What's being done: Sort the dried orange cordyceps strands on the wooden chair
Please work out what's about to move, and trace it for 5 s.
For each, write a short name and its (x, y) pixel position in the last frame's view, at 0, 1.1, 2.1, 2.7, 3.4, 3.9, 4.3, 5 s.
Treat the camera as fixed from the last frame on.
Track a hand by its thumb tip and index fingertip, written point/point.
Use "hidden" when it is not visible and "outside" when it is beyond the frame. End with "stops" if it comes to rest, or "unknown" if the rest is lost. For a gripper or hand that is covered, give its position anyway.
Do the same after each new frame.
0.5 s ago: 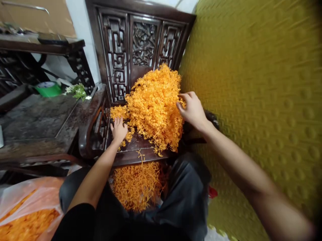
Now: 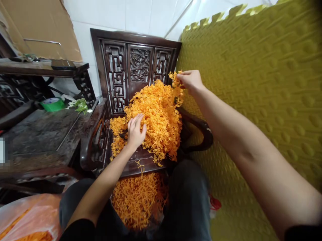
branched orange sprig: (177, 87) (141, 154) (144, 161) (145, 164) (142, 156) (143, 159) (144, 156) (150, 157)
left hand: (144, 125)/(145, 115) (124, 144)/(120, 140) (129, 141)/(128, 140) (138, 147)/(137, 149) (128, 136)/(132, 140) (132, 141)/(129, 142) (135, 141)/(134, 144) (146, 152)/(141, 154)
right hand: (176, 73)/(176, 78) (140, 147)/(132, 134) (142, 153)/(153, 158) (141, 162)/(150, 167) (145, 153)/(141, 152) (138, 154)/(142, 159) (143, 148)/(150, 154) (147, 144)/(154, 149)

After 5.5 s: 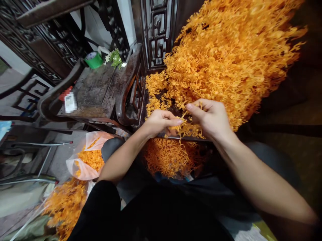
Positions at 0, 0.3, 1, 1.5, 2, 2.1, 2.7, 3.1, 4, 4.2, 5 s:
branched orange sprig: (186, 125) (212, 119) (200, 112) (181, 124) (179, 127) (182, 127) (182, 125) (183, 128) (181, 124) (170, 119) (181, 124)
left hand: (186, 121)/(178, 124) (158, 104)/(157, 105) (176, 91)/(181, 95) (180, 116)/(175, 106) (186, 123)/(170, 114) (183, 115)/(166, 113) (181, 113)/(176, 114) (185, 122)/(182, 121) (161, 101)/(159, 103) (158, 100)/(158, 102) (177, 115)/(171, 115)
right hand: (183, 105)/(190, 114) (238, 87)/(247, 100) (210, 100)/(214, 77) (179, 110)/(186, 102) (177, 114)/(182, 113) (177, 114)/(182, 112) (179, 113)/(177, 110) (179, 108)/(177, 114) (189, 94)/(186, 103) (188, 106)/(183, 100) (184, 106)/(182, 105)

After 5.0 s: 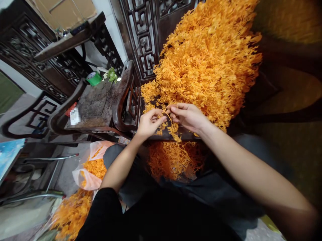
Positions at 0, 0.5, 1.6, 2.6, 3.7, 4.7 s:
branched orange sprig: (171, 125) (173, 122) (177, 114) (188, 112) (210, 98) (188, 95)
left hand: (166, 117)/(162, 117) (165, 122)/(159, 123) (160, 114)/(154, 114) (158, 101)/(159, 98) (155, 107)/(154, 105) (157, 112)/(156, 100)
right hand: (169, 109)/(169, 108) (164, 117)/(173, 113) (175, 107)/(186, 101) (189, 96)/(197, 91) (217, 84)/(229, 77) (205, 83)/(210, 75)

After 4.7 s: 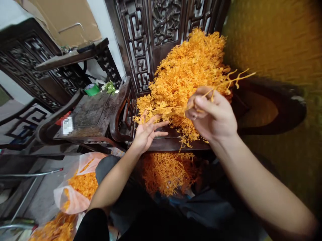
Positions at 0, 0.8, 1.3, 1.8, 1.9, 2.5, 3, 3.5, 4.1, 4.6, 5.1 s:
branched orange sprig: (181, 109) (160, 132) (161, 129) (178, 131) (177, 131) (173, 132) (170, 135) (170, 135) (172, 138) (175, 136) (176, 131)
left hand: (154, 123)/(153, 112) (146, 123)/(142, 120) (157, 129)/(153, 125) (153, 118)/(151, 116) (163, 122)/(163, 121) (176, 137)/(175, 132) (171, 134)/(168, 134) (172, 139)/(173, 139) (173, 141)/(173, 141) (148, 116)/(145, 114) (156, 112)/(160, 114)
right hand: (194, 101)/(197, 95) (203, 114)/(199, 112) (163, 124)/(164, 123) (166, 130)/(170, 127) (165, 131)/(167, 124) (170, 135)/(168, 112) (170, 138)/(167, 113) (168, 138)/(170, 107) (169, 136)/(168, 109) (169, 129)/(169, 119) (168, 120)/(172, 116)

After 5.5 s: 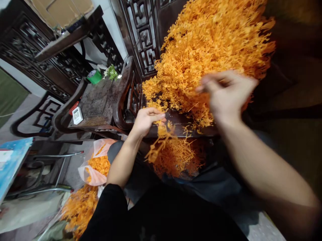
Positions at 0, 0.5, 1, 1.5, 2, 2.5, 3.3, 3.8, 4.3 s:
branched orange sprig: (162, 137) (156, 113) (158, 121) (162, 119) (164, 120) (158, 120) (149, 109) (158, 116) (162, 119)
left hand: (168, 115)/(162, 116) (160, 105)/(157, 112) (159, 106)/(152, 108) (159, 115)/(148, 99) (166, 110)/(152, 101) (161, 101)/(147, 94) (145, 100)/(134, 92) (149, 106)/(142, 94) (158, 118)/(145, 101)
right hand: (203, 80)/(199, 82) (159, 121)/(155, 122) (154, 135)/(157, 140) (175, 112)/(177, 111) (173, 112)/(174, 116) (173, 123)/(163, 124) (164, 131)/(168, 136) (160, 123)/(169, 134) (166, 114)/(169, 124)

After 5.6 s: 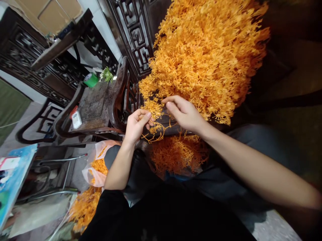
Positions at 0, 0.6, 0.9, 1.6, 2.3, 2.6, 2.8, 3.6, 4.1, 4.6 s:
branched orange sprig: (154, 120) (152, 123) (155, 122) (163, 109) (161, 108) (158, 113) (158, 115) (156, 116) (160, 115) (152, 127)
left hand: (152, 113)/(151, 116) (150, 113)/(147, 116) (150, 112)/(147, 115) (150, 107)/(147, 112) (146, 104)/(144, 108) (149, 103)/(148, 107) (153, 106)/(151, 111) (144, 105)/(145, 107) (161, 115)/(159, 117) (154, 133)/(154, 134)
right hand: (164, 107)/(162, 105) (169, 109)/(159, 108) (162, 109)/(166, 113) (152, 128)/(160, 123) (157, 132)/(159, 136) (162, 118)/(160, 116) (159, 124)/(162, 127) (167, 122)/(163, 121) (162, 121)/(165, 123) (155, 141)/(160, 136)

